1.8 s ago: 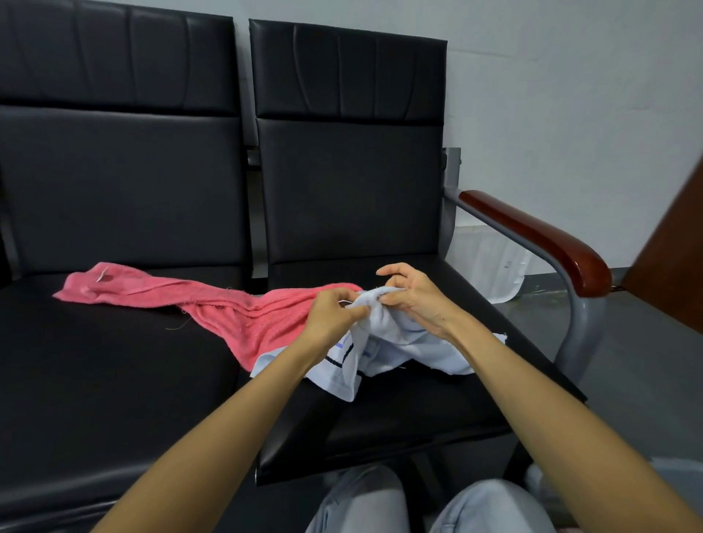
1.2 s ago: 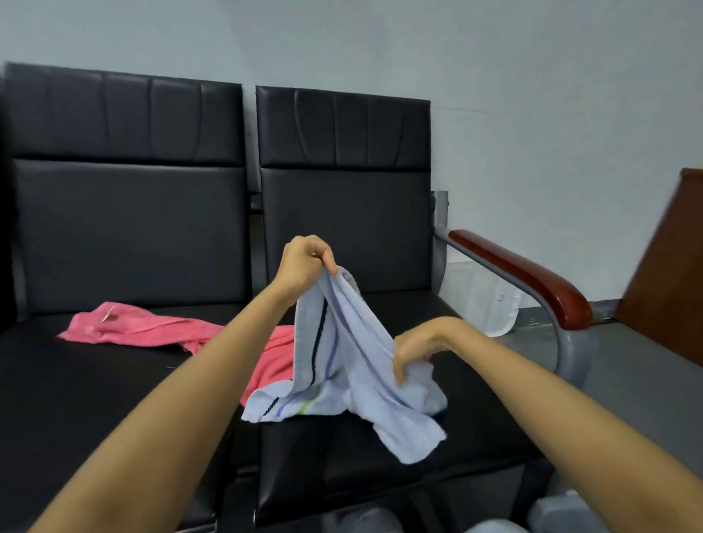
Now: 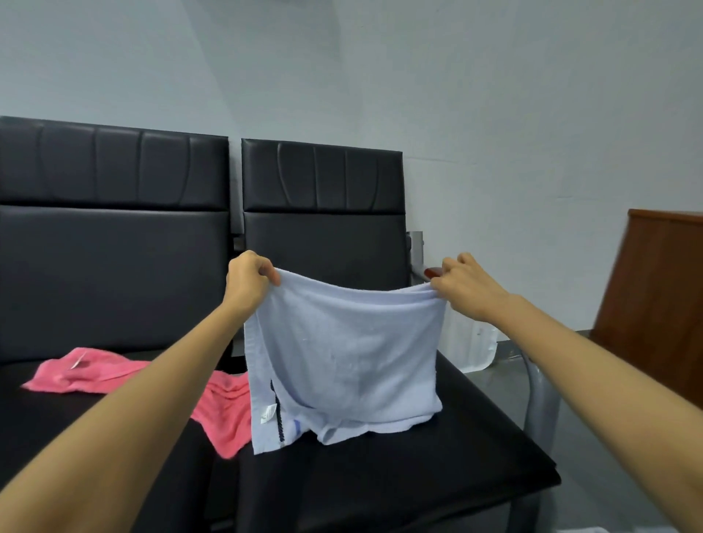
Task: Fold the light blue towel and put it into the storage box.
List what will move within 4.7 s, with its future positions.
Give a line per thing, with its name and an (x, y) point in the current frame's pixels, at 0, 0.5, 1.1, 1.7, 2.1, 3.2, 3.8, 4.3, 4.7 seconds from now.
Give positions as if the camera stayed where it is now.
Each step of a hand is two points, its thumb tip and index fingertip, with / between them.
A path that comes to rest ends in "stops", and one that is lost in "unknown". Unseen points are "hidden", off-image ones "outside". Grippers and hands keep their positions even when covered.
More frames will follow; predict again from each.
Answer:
light blue towel: (346, 360) (355, 342) (367, 291) (367, 309) (373, 315) (369, 426) (374, 424) (375, 421) (404, 419)
left hand: (245, 281)/(273, 283) (258, 254)/(277, 253) (252, 197)/(271, 191) (266, 206)/(277, 208) (272, 250)/(286, 249) (291, 378)/(280, 387) (308, 385)/(306, 384) (311, 363)/(306, 362) (404, 345)/(403, 355)
right hand: (457, 289)/(448, 292) (481, 273)/(476, 267) (508, 199)/(494, 194) (495, 218)/(483, 216) (496, 263)/(487, 262) (440, 399)/(440, 382) (349, 417)/(352, 390) (347, 422)/(352, 392) (415, 389)/(400, 394)

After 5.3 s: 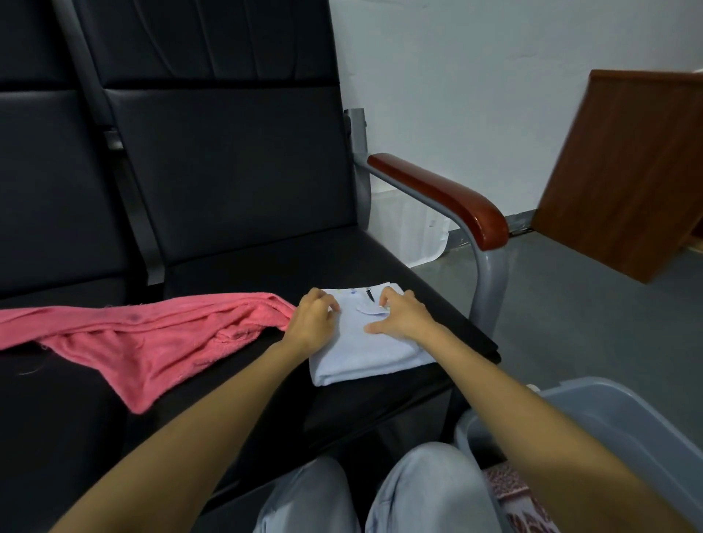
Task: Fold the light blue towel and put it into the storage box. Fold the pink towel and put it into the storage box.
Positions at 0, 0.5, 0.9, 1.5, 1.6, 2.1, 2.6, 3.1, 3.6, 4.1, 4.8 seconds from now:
light blue towel: (362, 339) (367, 334) (374, 334) (395, 345) (447, 357) outside outside outside outside outside hidden
pink towel: (148, 339) (148, 339) (148, 339) (148, 339) (148, 339) (148, 339) (148, 339) (148, 339) (148, 339) (148, 339) (89, 343)
left hand: (327, 309)/(334, 306) (331, 304)/(335, 298) (345, 313)/(345, 301) (352, 316)/(343, 297) (398, 315)/(399, 306) (639, 516)/outside outside outside outside (503, 395)/(508, 408) (183, 353)/(174, 349)
right hand: (367, 324)/(383, 307) (387, 300)/(397, 291) (407, 305)/(417, 296) (427, 339)/(431, 342) (474, 348)/(484, 338) outside outside outside outside (548, 435)/(548, 412) (240, 348)/(229, 348)

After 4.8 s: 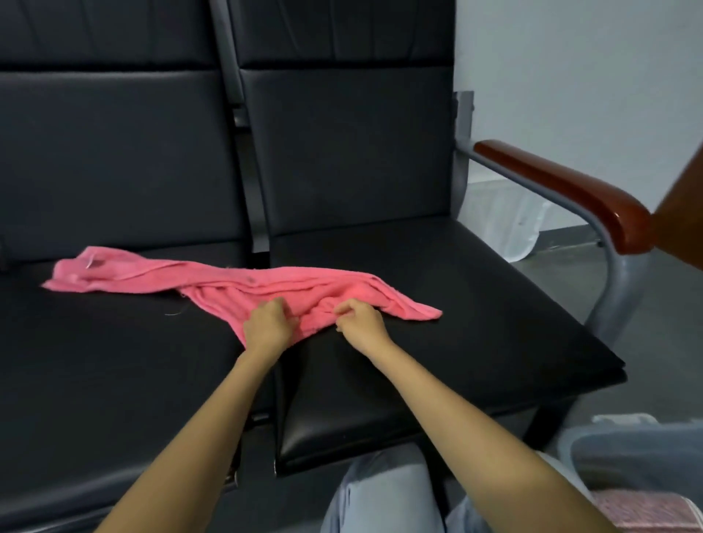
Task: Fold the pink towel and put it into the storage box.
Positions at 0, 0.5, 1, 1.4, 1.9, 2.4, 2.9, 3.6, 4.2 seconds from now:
pink towel: (242, 295) (276, 315) (373, 294) (416, 308) (377, 304) (386, 288) (393, 315) (455, 305) (436, 312)
left hand: (293, 317)/(285, 312) (354, 337)/(362, 322) (372, 318)/(367, 304) (453, 349)/(459, 352) (356, 324)/(363, 313) (379, 294)/(377, 303) (406, 297)/(382, 297) (412, 266)/(399, 279) (310, 296)/(305, 296)
right hand: (346, 320)/(335, 319) (401, 299)/(400, 296) (511, 293)/(506, 294) (512, 260)/(502, 263) (399, 281)/(401, 306) (445, 253)/(438, 259) (436, 285)/(440, 292) (490, 234)/(489, 241) (410, 304)/(417, 312)

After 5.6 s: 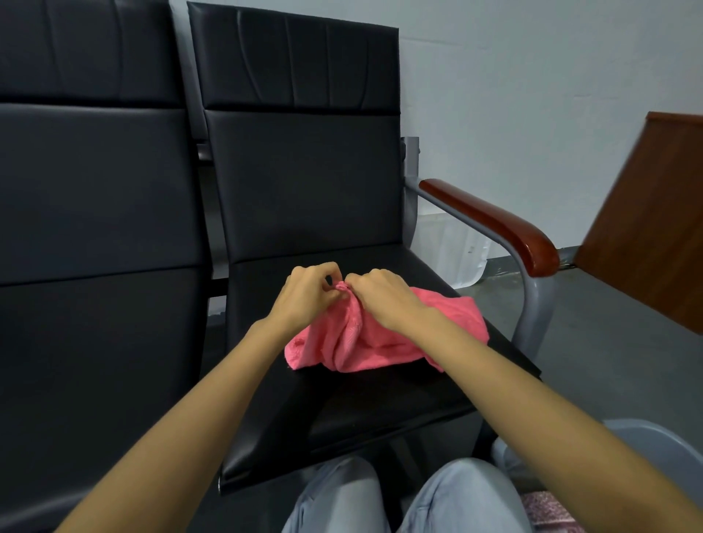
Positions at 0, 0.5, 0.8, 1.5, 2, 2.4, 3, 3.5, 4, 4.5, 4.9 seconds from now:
pink towel: (379, 333) (361, 303) (342, 291) (348, 257) (337, 220) (354, 262) (334, 218) (352, 352) (352, 340) stops
left hand: (341, 287)/(339, 289) (257, 249)/(256, 250) unknown
right hand: (354, 281)/(355, 284) (427, 270)/(413, 265) (409, 285)/(404, 240) (455, 194)/(464, 222) (505, 98)/(503, 118) (490, 141)/(489, 147) (472, 185)/(466, 186) (456, 293)/(458, 292) (456, 303)/(454, 297) (442, 304)/(442, 284) (316, 329)/(323, 310)

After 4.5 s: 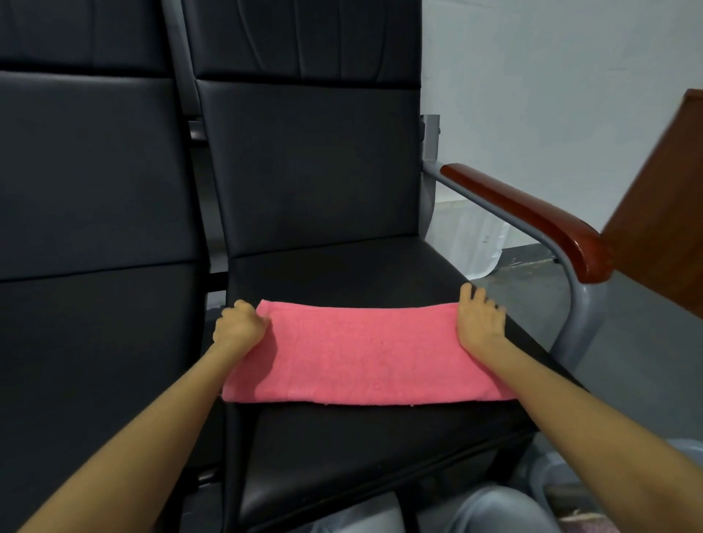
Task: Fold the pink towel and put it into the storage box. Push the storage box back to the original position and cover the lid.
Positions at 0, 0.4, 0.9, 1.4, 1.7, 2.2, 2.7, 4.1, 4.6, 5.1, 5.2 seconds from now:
pink towel: (368, 355) (371, 354) (384, 362) (400, 361) (396, 364) (476, 388) outside outside outside outside outside
gray plastic storage box: (604, 489) (604, 489) (604, 489) (604, 489) (604, 489) (604, 489) (604, 489) outside outside outside outside
left hand: (265, 314)/(241, 313) (269, 309)/(265, 316) (398, 278)/(402, 284) (369, 328)/(357, 307) (343, 336)/(336, 314) (424, 347)/(432, 336) outside outside outside outside/(672, 521) outside/(674, 513)
right hand: (471, 311)/(471, 287) (330, 341)/(336, 317) (432, 314)/(408, 329) (444, 330)/(446, 324) (432, 337)/(459, 320) (511, 384)/(500, 379) outside outside outside outside outside

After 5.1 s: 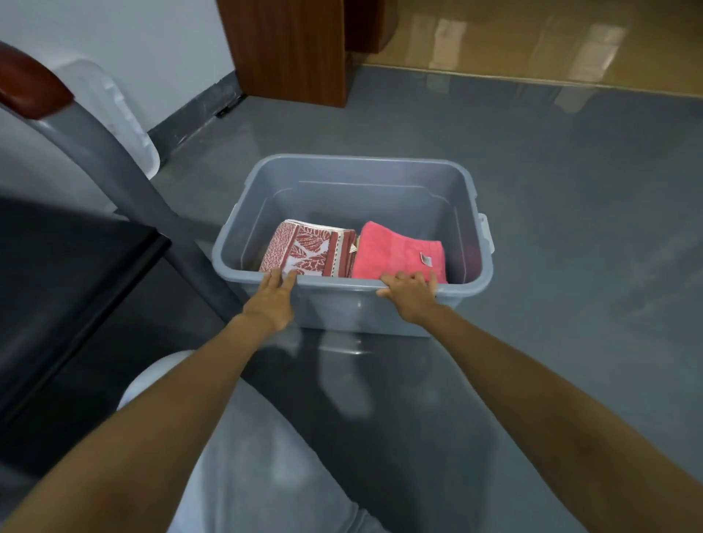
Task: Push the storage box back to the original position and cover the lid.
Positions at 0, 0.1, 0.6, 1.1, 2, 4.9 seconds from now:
pink towel: (398, 255) (393, 245) (383, 227) (374, 202) (287, 147) (195, 116)
gray plastic storage box: (354, 236) (351, 230) (341, 215) (335, 198) (254, 166) (154, 134)
left hand: (282, 299)/(290, 263) (279, 292)/(290, 257) (270, 270)/(284, 241) (281, 237)/(281, 228) (266, 188)/(252, 191) unknown
right hand: (383, 291)/(383, 280) (382, 282)/(378, 271) (364, 255)/(369, 249) (356, 228)/(358, 224) (297, 161)/(289, 157) (218, 133)/(219, 150)

